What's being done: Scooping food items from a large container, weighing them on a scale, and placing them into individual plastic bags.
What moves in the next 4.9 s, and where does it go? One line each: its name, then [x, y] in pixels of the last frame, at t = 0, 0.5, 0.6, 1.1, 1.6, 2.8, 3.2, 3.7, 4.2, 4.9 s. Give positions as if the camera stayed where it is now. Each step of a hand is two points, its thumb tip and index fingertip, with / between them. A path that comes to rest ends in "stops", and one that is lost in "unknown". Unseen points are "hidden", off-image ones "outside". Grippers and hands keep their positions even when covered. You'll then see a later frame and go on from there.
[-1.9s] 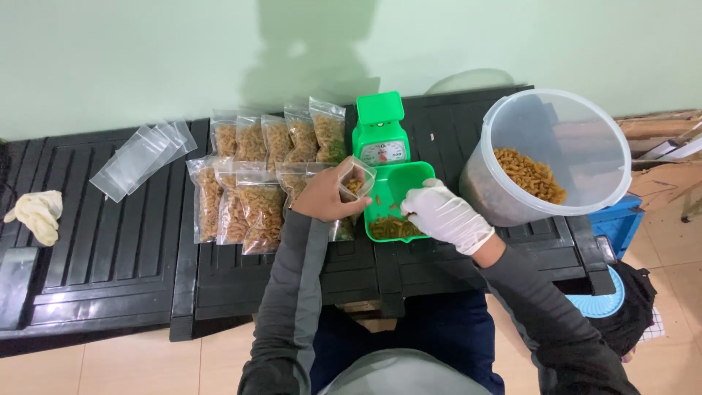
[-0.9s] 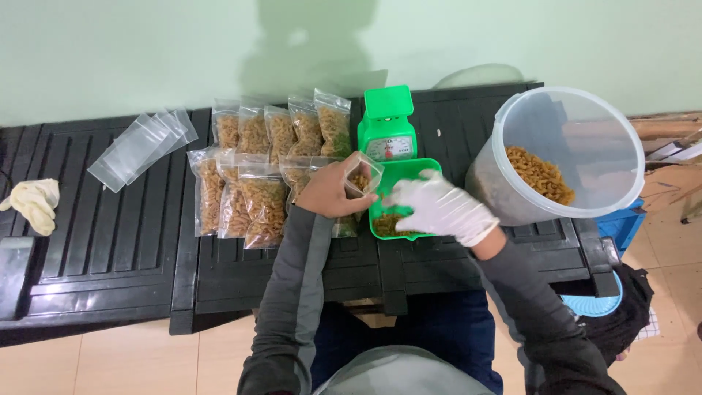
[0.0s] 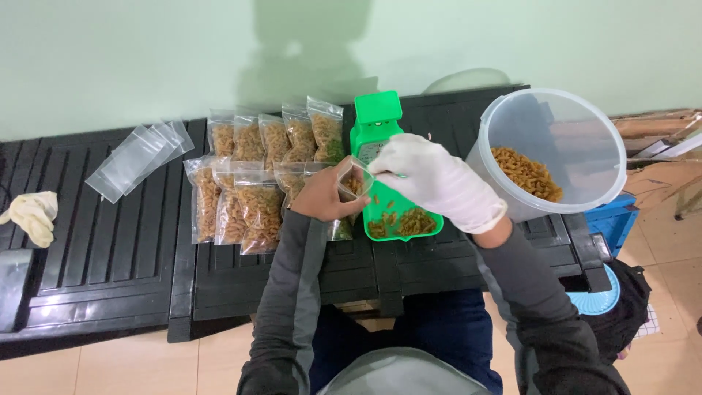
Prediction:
left hand: [370, 202]/[363, 180] [367, 203]/[365, 167] [369, 204]/[366, 178] [369, 204]/[363, 183] [375, 203]/[366, 161] [370, 202]/[362, 182] [372, 202]/[361, 156] [370, 204]/[363, 182] stops
right hand: [375, 175]/[372, 176] [375, 173]/[374, 170] [387, 195]/[387, 184] [393, 220]/[393, 220] [356, 166]/[351, 168] [392, 208]/[391, 204] [360, 171]/[354, 168] [412, 226]/[404, 212] [399, 196]/[401, 193] [416, 227]/[404, 206]

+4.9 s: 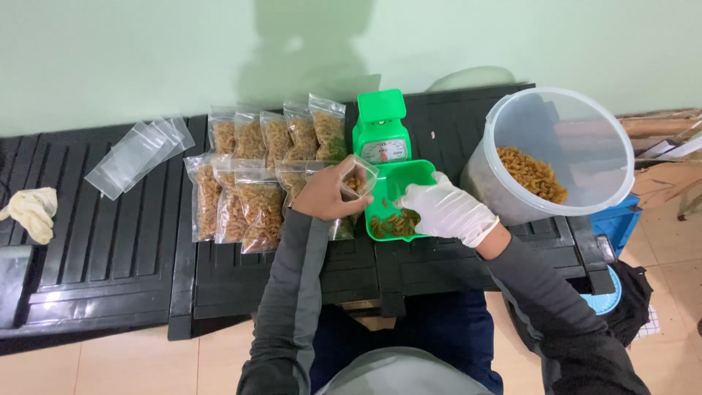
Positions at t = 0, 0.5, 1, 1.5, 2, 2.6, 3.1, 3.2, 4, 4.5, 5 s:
left hand: [372, 202]/[365, 181] [371, 203]/[365, 170] [372, 204]/[360, 154] [374, 204]/[366, 183] [373, 202]/[365, 181] [370, 205]/[363, 157] [371, 203]/[365, 181] [372, 204]/[364, 181] [371, 206]/[362, 156] [374, 204]/[365, 181] [373, 203]/[363, 182]
right hand: [418, 227]/[407, 205] [409, 205]/[407, 203] [352, 169]/[347, 161] [396, 231]/[387, 213] [403, 213]/[405, 208] [359, 166]/[359, 158] [381, 230]/[378, 222] [384, 226]/[385, 221] [362, 176]/[361, 164] [409, 233]/[402, 212] [405, 207]/[409, 199]

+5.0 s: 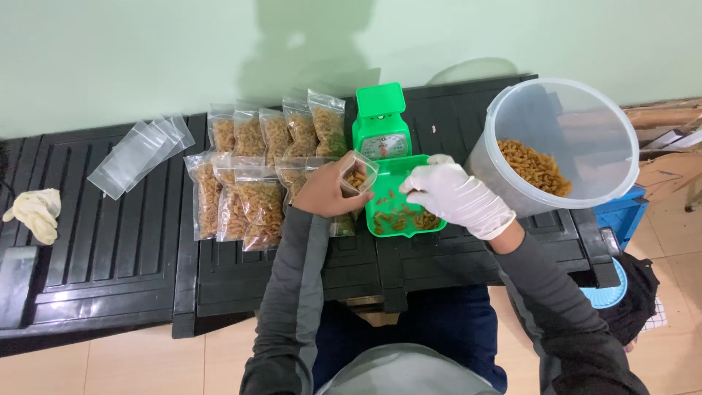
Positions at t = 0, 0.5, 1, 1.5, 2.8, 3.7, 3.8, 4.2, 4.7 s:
left hand: [373, 199]/[363, 177] [374, 198]/[366, 153] [372, 199]/[364, 175] [372, 198]/[363, 175] [373, 199]/[369, 170] [374, 199]/[366, 170] [375, 199]/[368, 174] [374, 195]/[363, 148] [374, 197]/[366, 176]
right hand: [406, 202]/[410, 194] [351, 168]/[355, 161] [395, 191]/[394, 180] [393, 218]/[390, 212] [413, 187]/[417, 175] [416, 201]/[411, 188] [407, 190]/[403, 175] [351, 178]/[349, 160] [427, 228]/[417, 203]

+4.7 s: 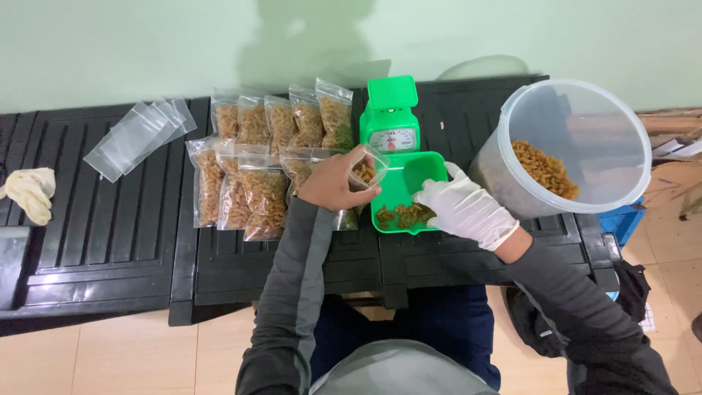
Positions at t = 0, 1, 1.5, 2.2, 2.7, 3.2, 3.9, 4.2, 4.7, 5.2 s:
left hand: [381, 193]/[373, 170] [383, 191]/[372, 141] [381, 193]/[375, 169] [383, 191]/[375, 167] [379, 194]/[369, 146] [380, 192]/[373, 169] [379, 191]/[375, 164] [379, 193]/[375, 144] [381, 194]/[375, 169] [382, 193]/[374, 170]
right hand: [431, 226]/[423, 200] [359, 161]/[374, 158] [398, 224]/[400, 204] [407, 178]/[411, 170] [393, 152]/[392, 150] [388, 221]/[388, 205] [411, 174]/[405, 165] [375, 168]/[367, 162] [414, 224]/[413, 205] [415, 197]/[416, 193]

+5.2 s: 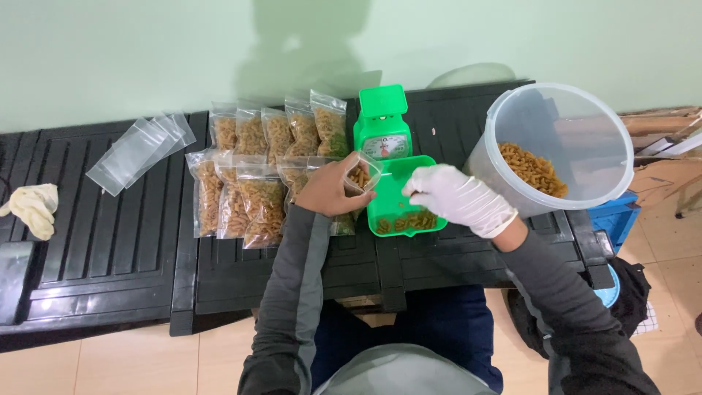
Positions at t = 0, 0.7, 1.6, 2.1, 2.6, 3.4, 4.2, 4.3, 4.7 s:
left hand: [376, 197]/[368, 175] [374, 201]/[364, 159] [375, 197]/[368, 175] stops
right hand: [409, 201]/[410, 197] [389, 160]/[387, 161] [410, 209]/[408, 204] [367, 173]/[365, 166] [421, 222]/[414, 205] [387, 169]/[389, 166] [388, 231]/[383, 219] [387, 227]/[386, 221] [394, 213]/[396, 213]

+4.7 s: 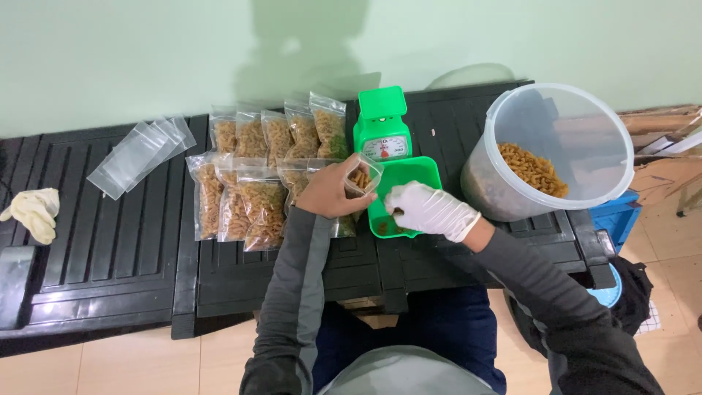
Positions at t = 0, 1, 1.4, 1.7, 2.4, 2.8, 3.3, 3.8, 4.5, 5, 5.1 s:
clear zip bag of snacks: [361, 179] [325, 218] [350, 253] [379, 250] [369, 242] [363, 237] [372, 194] [363, 185] [377, 191] stops
pinch of brown spiral snacks: hidden hidden hidden hidden hidden hidden hidden [415, 222] [406, 221] [415, 172] [387, 177]
left hand: [376, 199]/[368, 175] [355, 252]/[331, 191] [380, 274]/[349, 227] [388, 268]/[371, 227] [389, 255]/[371, 223] [383, 250]/[364, 222] [389, 210]/[376, 154] [387, 192]/[369, 166] [395, 201]/[386, 175] [391, 207]/[382, 179] [389, 207]/[380, 178]
right hand: [393, 214]/[395, 214] [413, 212]/[417, 197] [406, 225]/[408, 206] [411, 230]/[406, 202] [414, 221]/[412, 207] [415, 214]/[414, 205] [367, 179]/[367, 169] [418, 225]/[415, 205] [400, 227]/[407, 210] [406, 179]/[404, 177] [384, 186]/[379, 184]

